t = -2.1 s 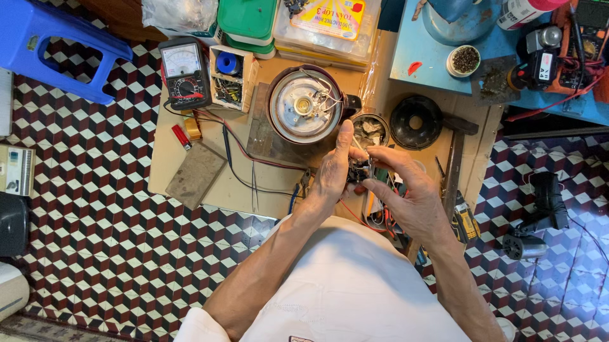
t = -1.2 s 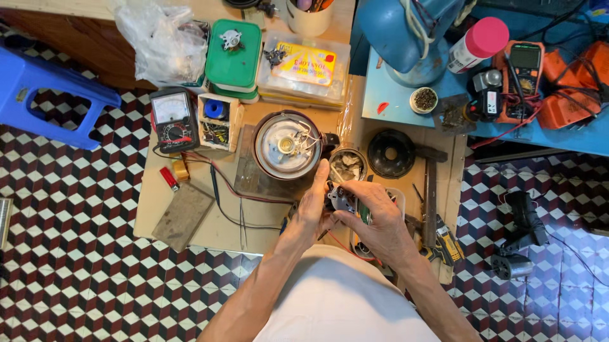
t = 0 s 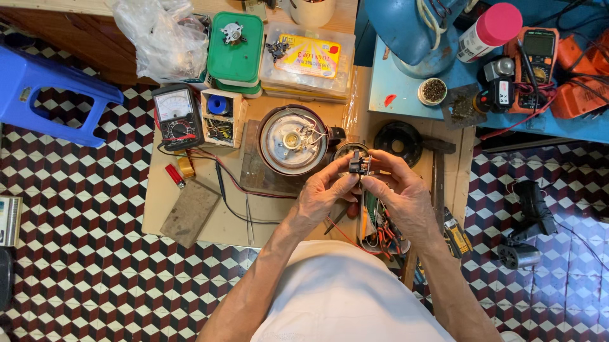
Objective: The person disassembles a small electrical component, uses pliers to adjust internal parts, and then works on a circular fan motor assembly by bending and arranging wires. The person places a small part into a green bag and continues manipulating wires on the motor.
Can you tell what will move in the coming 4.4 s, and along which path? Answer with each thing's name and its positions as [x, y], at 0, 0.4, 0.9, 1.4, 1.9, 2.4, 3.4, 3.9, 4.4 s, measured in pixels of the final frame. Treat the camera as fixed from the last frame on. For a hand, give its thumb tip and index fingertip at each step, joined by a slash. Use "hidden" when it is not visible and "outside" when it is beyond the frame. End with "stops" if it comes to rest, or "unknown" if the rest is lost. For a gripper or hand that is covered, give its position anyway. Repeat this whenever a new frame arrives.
black thermostat switch body: [356, 164] [354, 164] [346, 146] [357, 114] [369, 103] [372, 100] [376, 94] [383, 95] [394, 105]
round metal thermostat plate: [367, 164] [365, 165] [395, 145] [424, 143] [418, 138] hidden hidden [413, 126] [405, 126]
left hand: [351, 178]/[356, 155] [351, 176]/[354, 155] [340, 146]/[347, 132] [343, 109]/[360, 103] [355, 95]/[371, 95] [360, 92]/[375, 90] [363, 84]/[378, 84] [371, 88]/[384, 83] [384, 96]/[390, 92]
right hand: [366, 181]/[369, 153] [365, 178]/[370, 153] [390, 158]/[401, 140] [435, 133]/[424, 135] [423, 115]/[421, 114] [415, 97]/[416, 94] [414, 88]/[412, 85] [415, 101]/[413, 100] [410, 97]/[407, 99]

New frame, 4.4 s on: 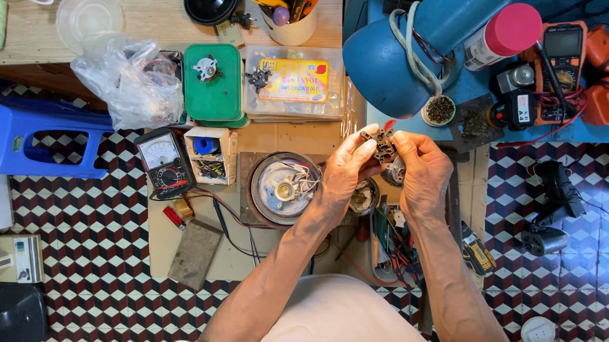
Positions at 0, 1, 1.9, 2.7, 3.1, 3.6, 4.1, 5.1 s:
left hand: [369, 143]/[379, 130] [376, 148]/[378, 137] [380, 160]/[371, 137] [385, 150]/[376, 125] [383, 148]/[375, 119] stops

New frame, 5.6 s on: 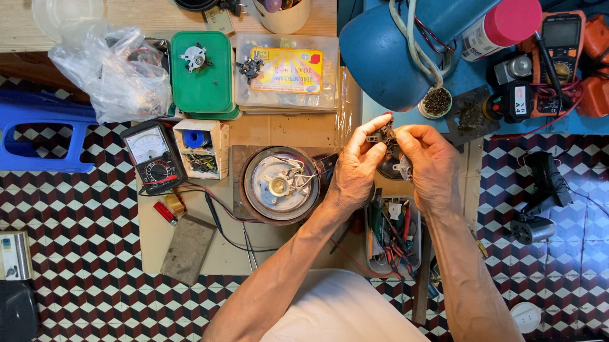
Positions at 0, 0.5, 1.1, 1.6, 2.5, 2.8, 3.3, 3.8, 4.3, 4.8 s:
black thermostat switch body: [386, 139] [385, 139] [383, 140] [375, 144] [358, 128] [357, 129] [360, 126] [362, 128] [370, 139] [375, 152]
round metal thermostat plate: [403, 167] [400, 170] [401, 171] [411, 176] [396, 183] [399, 173] [413, 163] [413, 163] [410, 154] [404, 150]
left hand: [383, 145]/[387, 117] [383, 147]/[387, 120] [381, 148]/[383, 121] [369, 138]/[373, 124] [344, 124]/[367, 113] [345, 121]/[371, 114] [349, 121]/[367, 109] [353, 120]/[377, 107] [375, 137]/[371, 124] [356, 142]/[372, 133]
right hand: [403, 135]/[400, 131] [401, 137]/[398, 133] [402, 140]/[398, 136] [433, 142]/[409, 148] [407, 190]/[396, 177] [406, 184]/[394, 164] [438, 166]/[407, 155] [437, 166]/[408, 155] [434, 156]/[413, 148] [421, 160]/[410, 149]

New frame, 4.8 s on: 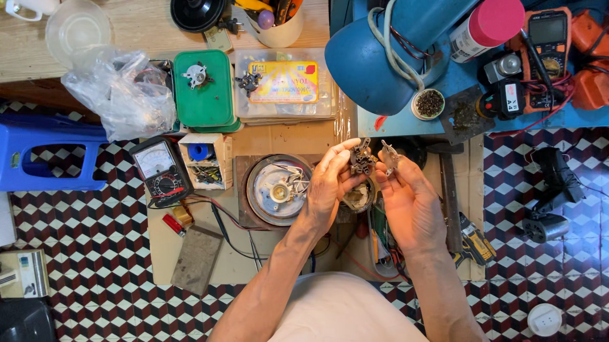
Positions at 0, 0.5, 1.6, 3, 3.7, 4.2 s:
round metal thermostat plate: [389, 157] [369, 162] [369, 167] [380, 171] [373, 169] [387, 160]
left hand: [342, 151]/[358, 141] [350, 159]/[362, 145] [339, 158]/[362, 149] [350, 163]/[367, 152] [362, 176]/[369, 148] [365, 177]/[369, 150]
right hand: [406, 166]/[395, 155] [367, 178]/[378, 159] [361, 182]/[386, 154] [398, 169]/[394, 158] [368, 186]/[384, 156] [386, 178]/[394, 155]

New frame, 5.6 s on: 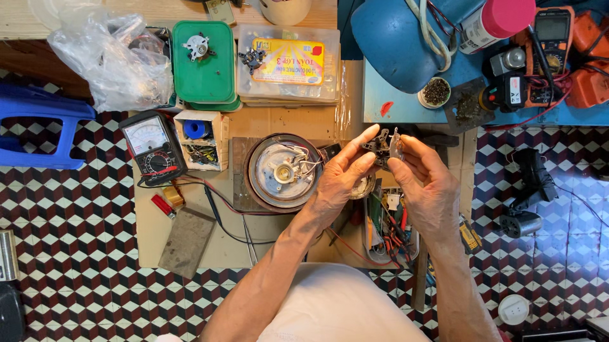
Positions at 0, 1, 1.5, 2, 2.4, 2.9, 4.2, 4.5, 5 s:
black thermostat switch body: [379, 149] [375, 151] [369, 153] [366, 154] [370, 152] [368, 154] [374, 161] [379, 158] [381, 172]
round metal thermostat plate: [395, 146] [386, 147] [381, 151] [376, 143] [379, 141] [379, 144] [384, 151] [389, 157] [387, 167]
left hand: [370, 156]/[378, 129] [368, 153]/[374, 132] [357, 143]/[373, 143] [350, 141]/[368, 146] [352, 141]/[370, 146] [352, 141]/[367, 148] [367, 156]/[371, 146] [379, 167]/[376, 143] [374, 182]/[367, 160]
right hand: [392, 163]/[401, 138] [387, 164]/[389, 137] [392, 159]/[385, 144] [393, 156]/[386, 142] [396, 154]/[391, 142] [394, 158]/[389, 148] [390, 171]/[392, 155] [399, 176]/[395, 157] [371, 184]/[384, 162]

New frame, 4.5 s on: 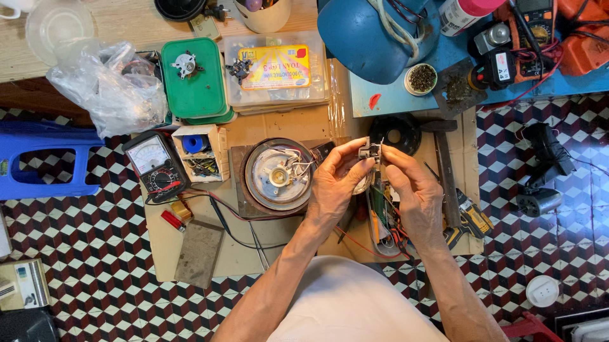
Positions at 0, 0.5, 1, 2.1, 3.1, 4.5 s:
black thermostat switch body: [370, 154] [373, 168] [330, 184] [340, 162] [346, 173] [346, 182]
round metal thermostat plate: [380, 152] [378, 161] [335, 176] [340, 152] [349, 165] [350, 175]
red and black handled pliers: [407, 209] [407, 209] [407, 209] [410, 225] [389, 186] [386, 196]
left hand: [370, 163]/[366, 139] [366, 177]/[357, 157] [339, 198]/[335, 177] [345, 172]/[347, 145] [344, 181]/[356, 162] [349, 196]/[359, 176]
right hand: [391, 169]/[385, 151] [364, 180]/[375, 157] [356, 224]/[378, 187] [418, 234]/[416, 229] [397, 206]/[391, 185] [387, 212]/[382, 199]

